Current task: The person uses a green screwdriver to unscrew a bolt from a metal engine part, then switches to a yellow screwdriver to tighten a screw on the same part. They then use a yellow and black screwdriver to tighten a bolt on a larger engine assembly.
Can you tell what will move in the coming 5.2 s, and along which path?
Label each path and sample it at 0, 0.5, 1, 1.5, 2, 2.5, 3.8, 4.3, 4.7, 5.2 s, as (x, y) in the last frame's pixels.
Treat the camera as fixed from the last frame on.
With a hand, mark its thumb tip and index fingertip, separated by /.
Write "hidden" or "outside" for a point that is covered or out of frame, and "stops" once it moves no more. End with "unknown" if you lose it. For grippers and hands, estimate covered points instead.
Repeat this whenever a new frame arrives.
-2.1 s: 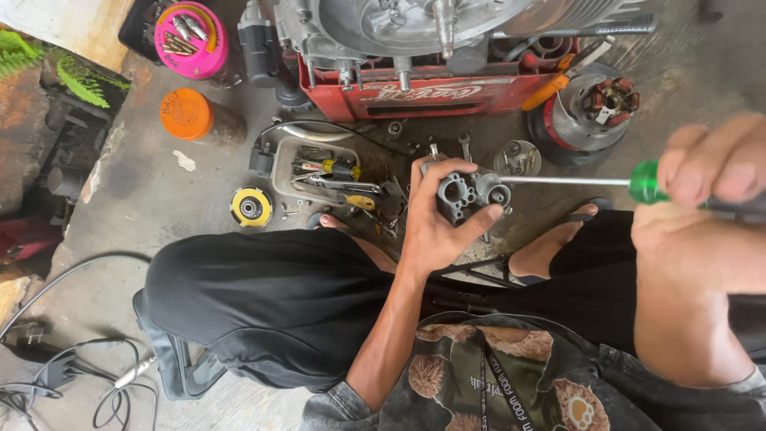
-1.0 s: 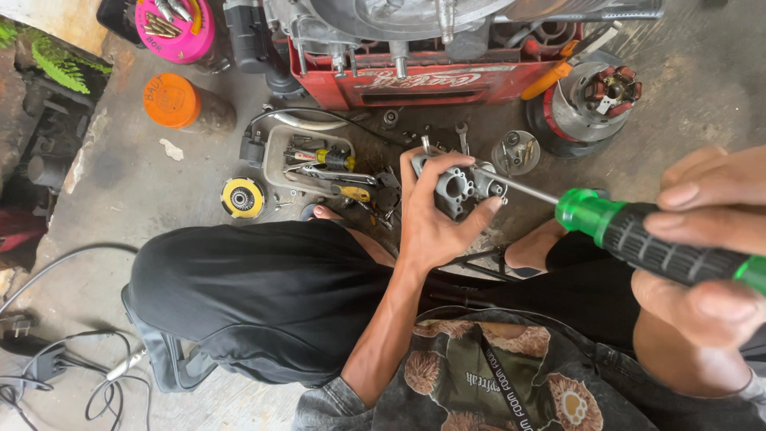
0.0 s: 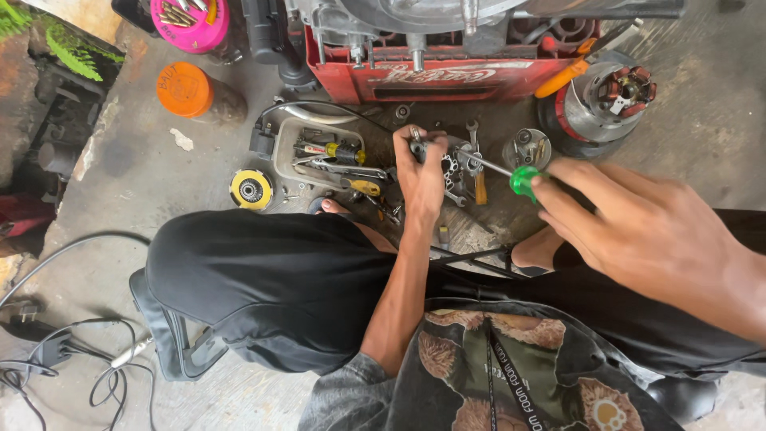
grey metal carburetor: (445, 159) (432, 143) (427, 141) (427, 138) (428, 140) (429, 137) (425, 136) stops
green and black screwdriver: (524, 181) (490, 163) (490, 160) (504, 154) (504, 159) (510, 163) (511, 165) (515, 163) (509, 164) (510, 167)
left hand: (439, 141)/(426, 138) (420, 127)/(419, 129) (418, 133)/(412, 133) (418, 129)/(413, 130) (415, 131)/(410, 132) stops
right hand: (565, 200)/(543, 183) (529, 183)/(495, 166) (504, 178)/(497, 156) (519, 152)/(513, 164) (548, 176)/(502, 160) (525, 177)/(516, 160) (527, 192)/(529, 165) (535, 168)/(525, 159) (522, 190)/(522, 166) (521, 187)/(518, 164)

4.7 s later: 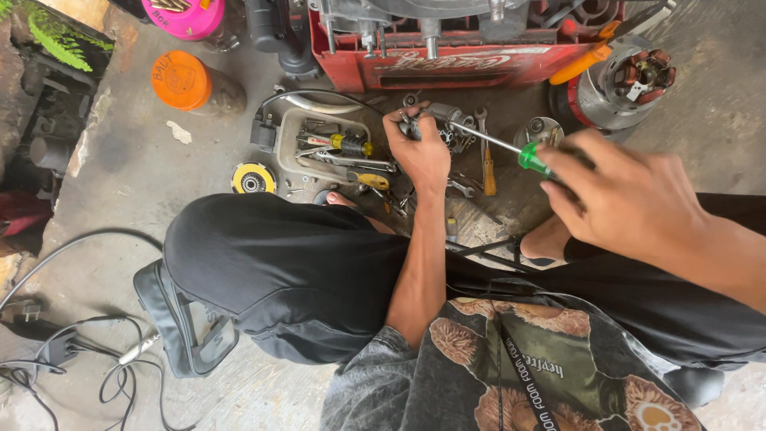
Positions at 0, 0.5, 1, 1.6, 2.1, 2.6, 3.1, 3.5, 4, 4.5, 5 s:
grey metal carburetor: (437, 122) (435, 122) (435, 122) (429, 119) (389, 145) (435, 134) (441, 129) (438, 122) (450, 133) (454, 130) (465, 130)
green and black screwdriver: (531, 156) (532, 158) (531, 158) (534, 153) (447, 141) (345, 123) stops
left hand: (420, 117)/(415, 115) (424, 117)/(418, 116) (423, 119)/(415, 116) (412, 112)/(406, 113) (342, 138)/(346, 137) (411, 131)/(395, 115) (410, 123)/(398, 113) (403, 110)/(390, 93) (413, 111)/(422, 103) (420, 110)/(423, 108) (429, 115)/(432, 118)
right hand: (546, 183)/(546, 157) (544, 180)/(542, 155) (547, 173)/(542, 147) (554, 168)/(550, 141) (468, 165)/(464, 135) (408, 131)/(400, 103) (406, 131)/(394, 112) (535, 117)/(518, 108) (564, 141)/(562, 130) (547, 148)/(549, 139) (543, 150)/(548, 143)

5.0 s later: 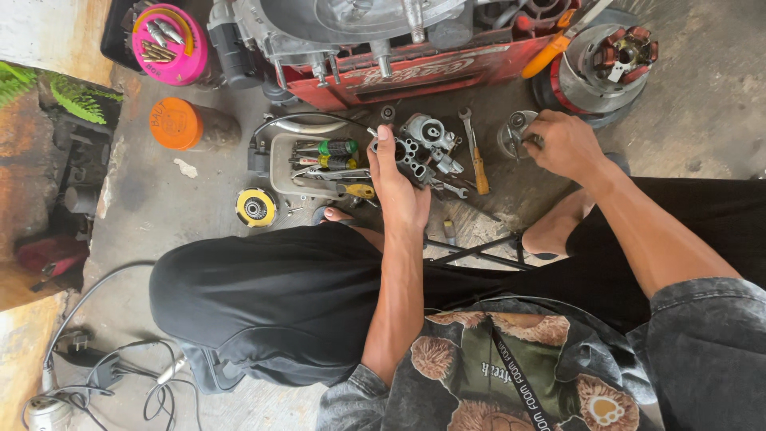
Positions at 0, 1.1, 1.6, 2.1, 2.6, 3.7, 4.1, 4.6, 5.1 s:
small metal banjo fitting with bolt: hidden (518, 141) (502, 148) (480, 147) (466, 147) stops
left hand: (380, 138)/(390, 137) (385, 133)/(402, 127) (376, 132)/(405, 119) (385, 135)/(406, 121) (383, 144)/(398, 130) (391, 154)/(403, 141) (387, 153)/(402, 140) (385, 151)/(401, 138) (389, 156)/(405, 143)
right hand: (527, 147)/(531, 139) (527, 162)/(524, 149) (508, 170)/(511, 142) (493, 159)/(485, 138) (482, 157)/(480, 141) (476, 157)/(475, 139) (480, 161)/(469, 141) (481, 159)/(483, 144) (475, 157)/(482, 150)

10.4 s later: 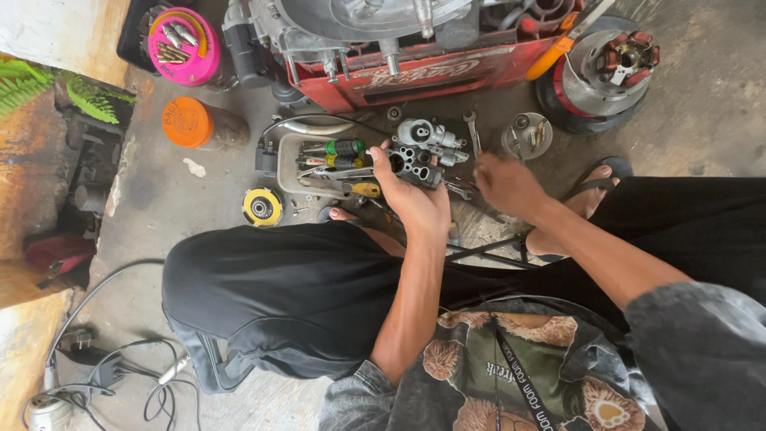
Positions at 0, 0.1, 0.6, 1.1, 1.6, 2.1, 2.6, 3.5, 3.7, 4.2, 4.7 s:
small metal banjo fitting with bolt: (450, 140) (450, 142) (444, 142) (441, 137) (436, 138) stops
yellow screwdriver: (489, 186) (489, 186) (478, 161) (492, 144) (539, 123) (518, 120) (518, 124) (520, 128) (520, 130) (519, 125) (525, 117)
right hand: (478, 175)/(479, 167) (476, 184)/(480, 174) (480, 184)/(481, 176) (502, 175)/(508, 150) (539, 171)/(548, 154) (537, 169)/(541, 155) (535, 172)/(542, 157) (525, 174)/(539, 155) (524, 172)/(538, 155) (521, 172)/(538, 152) (530, 166)/(538, 151)

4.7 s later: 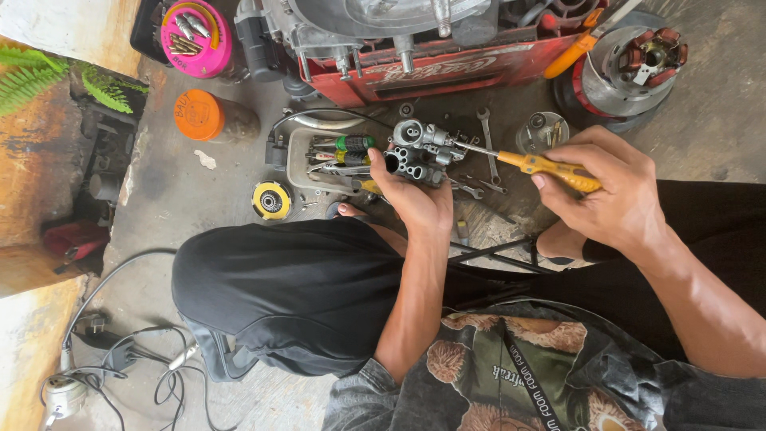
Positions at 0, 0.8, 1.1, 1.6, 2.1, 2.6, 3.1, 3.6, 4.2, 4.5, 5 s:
grey metal carburetor: (418, 151) (456, 160) (478, 168) stops
small metal banjo fitting with bolt: (442, 139) (472, 145) (494, 154) (494, 155) stops
yellow screwdriver: (525, 163) (542, 155) (544, 165) (539, 169) (537, 170) (536, 172) (534, 172) stops
left hand: (371, 151)/(397, 139) (415, 159)/(452, 139) (441, 167)/(478, 146) (442, 168)/(480, 147) (441, 168)/(481, 148) (441, 168)/(480, 149) (441, 168)/(481, 148) (440, 168)/(480, 148) (439, 169)/(478, 148) (437, 169)/(475, 149) (437, 169)/(471, 152)
right hand: (540, 171)/(549, 156) (551, 171)/(613, 151) (557, 188)/(616, 175) (548, 203)/(618, 188) (543, 201)/(611, 193) (547, 200)/(609, 194) (546, 201)/(609, 193) (553, 205)/(606, 192) (557, 206)/(602, 192) (536, 198)/(600, 201) (542, 201)/(598, 205)

